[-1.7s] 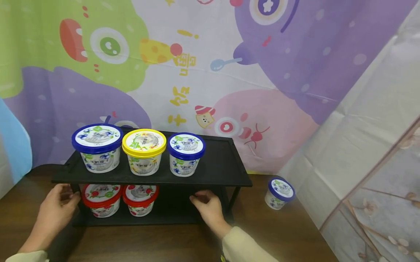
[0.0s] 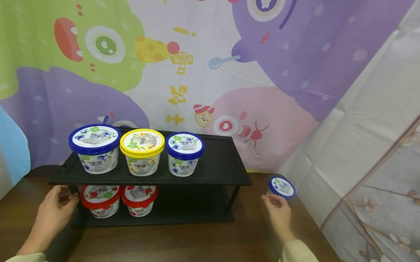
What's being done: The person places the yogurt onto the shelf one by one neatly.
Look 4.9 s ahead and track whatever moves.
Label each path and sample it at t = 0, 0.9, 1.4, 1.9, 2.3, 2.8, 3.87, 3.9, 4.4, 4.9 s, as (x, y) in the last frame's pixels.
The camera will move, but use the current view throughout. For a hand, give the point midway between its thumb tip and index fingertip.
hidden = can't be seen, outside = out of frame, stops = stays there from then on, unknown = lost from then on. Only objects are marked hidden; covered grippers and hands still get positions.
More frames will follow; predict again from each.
white yogurt cup with blue lid: (280, 191) (280, 192) (280, 191) (280, 191) (280, 191) (282, 192) (276, 196) (277, 196) (272, 196) (270, 197)
right hand: (261, 193) (276, 193) (275, 191) (276, 189) (276, 190) (277, 191) (273, 195) (273, 195) (269, 195) (267, 197)

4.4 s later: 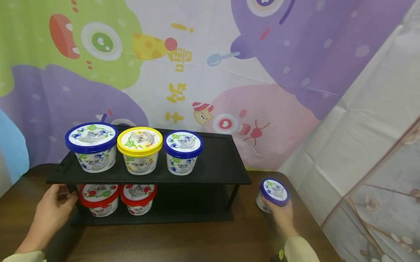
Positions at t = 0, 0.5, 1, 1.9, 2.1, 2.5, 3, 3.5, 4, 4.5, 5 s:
white yogurt cup with blue lid: (272, 195) (270, 196) (267, 197) (264, 201) (263, 201) (261, 204) (257, 205) (253, 207) (250, 208) (245, 209) (240, 211)
right hand: (269, 194) (267, 195) (265, 196) (262, 199) (262, 199) (260, 202) (256, 203) (253, 205) (248, 205) (244, 208) (240, 209)

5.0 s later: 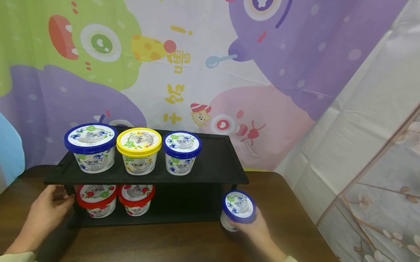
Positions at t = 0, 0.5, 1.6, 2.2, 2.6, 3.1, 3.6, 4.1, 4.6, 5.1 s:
white yogurt cup with blue lid: (238, 210) (230, 207) (221, 205) (216, 202) (214, 201) (210, 200) (206, 200) (201, 199) (196, 199) (192, 198)
right hand: (237, 208) (228, 205) (221, 203) (215, 199) (213, 198) (209, 196) (205, 195) (201, 195) (195, 195) (191, 194)

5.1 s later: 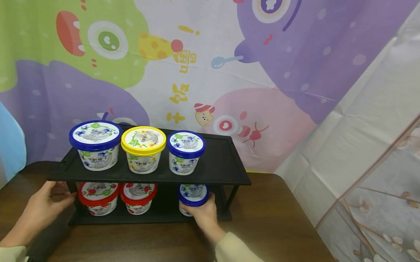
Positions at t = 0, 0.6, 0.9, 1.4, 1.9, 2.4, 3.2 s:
white yogurt cup with blue lid: (193, 198) (188, 198) (184, 198) (182, 197) (178, 197) (174, 197) (174, 197)
right hand: (193, 194) (188, 193) (185, 192) (183, 192) (179, 192) stops

